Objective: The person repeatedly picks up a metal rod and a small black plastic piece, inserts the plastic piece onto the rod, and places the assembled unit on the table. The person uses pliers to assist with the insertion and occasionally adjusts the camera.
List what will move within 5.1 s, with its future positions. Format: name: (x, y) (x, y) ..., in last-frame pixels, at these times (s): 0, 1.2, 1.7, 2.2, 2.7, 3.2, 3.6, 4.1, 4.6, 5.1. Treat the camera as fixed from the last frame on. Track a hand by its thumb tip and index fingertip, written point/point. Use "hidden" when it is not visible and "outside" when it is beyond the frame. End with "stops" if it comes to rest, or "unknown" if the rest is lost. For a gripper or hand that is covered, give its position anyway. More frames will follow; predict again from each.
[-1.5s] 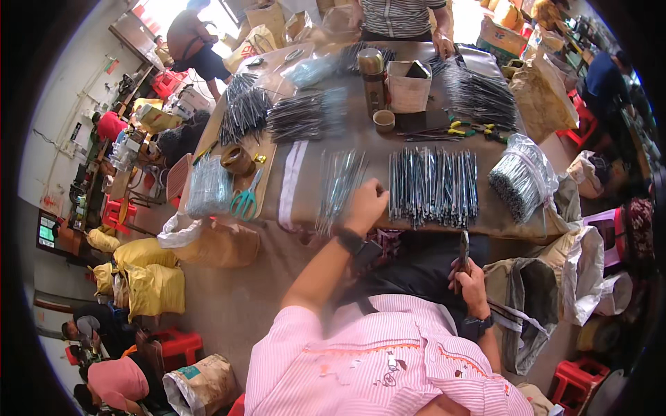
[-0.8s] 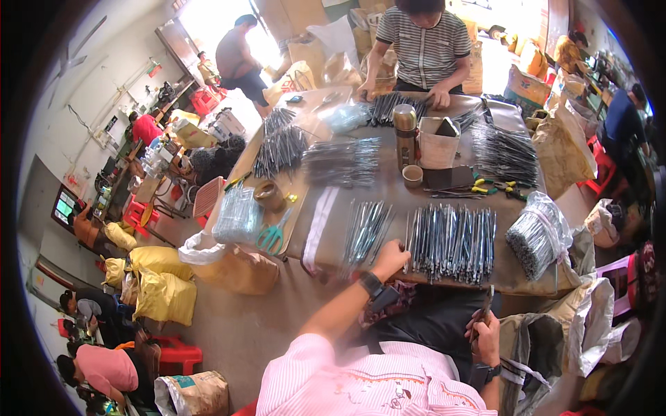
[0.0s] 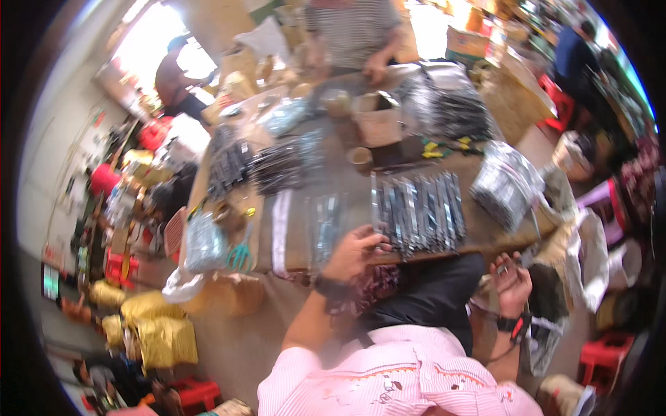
pliers with reddish handles: (505, 269) (533, 246) (528, 238) (508, 256) (499, 265) (491, 269) (497, 260) (485, 260) (488, 263) (474, 279)
flat metal rib: (375, 204) (380, 232) (387, 237) (435, 255) (437, 255) (431, 249) (439, 255) (451, 253) (455, 285) (473, 303)
thin metal rod: hidden (522, 229) (523, 227) (481, 268) (469, 272) (476, 271) (463, 269) (465, 267) (464, 260) (467, 260)
left hand: (379, 236)/(383, 230) (382, 266)/(380, 260) (400, 272)/(399, 266) (432, 285)/(434, 280) (444, 285)/(444, 277) (444, 285)/(444, 278) (442, 294)/(446, 279) (448, 292)/(453, 283) (445, 278)/(444, 272) (442, 276)/(449, 268)
right hand: (519, 267)/(516, 255) (524, 240)/(521, 238) (523, 230)/(520, 230) (492, 258)/(493, 255) (477, 267)/(480, 264) (465, 272)/(469, 268) (477, 258)/(478, 247) (463, 264)/(466, 256) (477, 264)/(467, 264) (465, 310)/(457, 286)

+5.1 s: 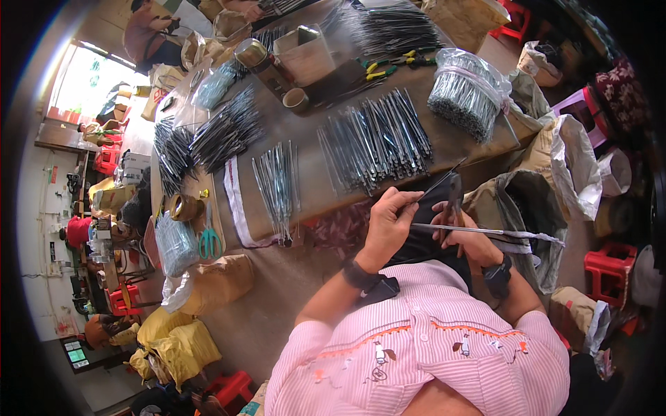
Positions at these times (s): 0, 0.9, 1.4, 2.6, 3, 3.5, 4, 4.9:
pliers with reddish handles: (454, 200) (443, 206) (418, 200) (462, 175) (508, 146) (515, 149) (500, 146) (449, 184)
flat metal rib: (458, 229) (460, 214) (411, 174) hidden hidden hidden hidden hidden
thin metal rod: (439, 181) (440, 176) (401, 180) hidden hidden hidden hidden hidden
flat metal rib: hidden hidden hidden hidden (322, 158) (313, 165) (336, 165) (391, 185)
thin metal rod: hidden hidden hidden hidden hidden (497, 133) (495, 134) (430, 195)
left hand: (414, 205)/(420, 193) (419, 205)/(419, 193) (385, 211)/(379, 195) (339, 186)/(329, 181) (330, 185)/(329, 184) (321, 195)/(319, 189) (343, 199)/(343, 188) (409, 212)/(404, 204)
right hand: (452, 237)/(436, 211) (452, 223)/(444, 207) (426, 217)/(417, 202) (465, 189)/(455, 188) (494, 149)/(493, 145) (499, 149)/(498, 146) (497, 133)/(493, 135) (425, 195)/(427, 188)

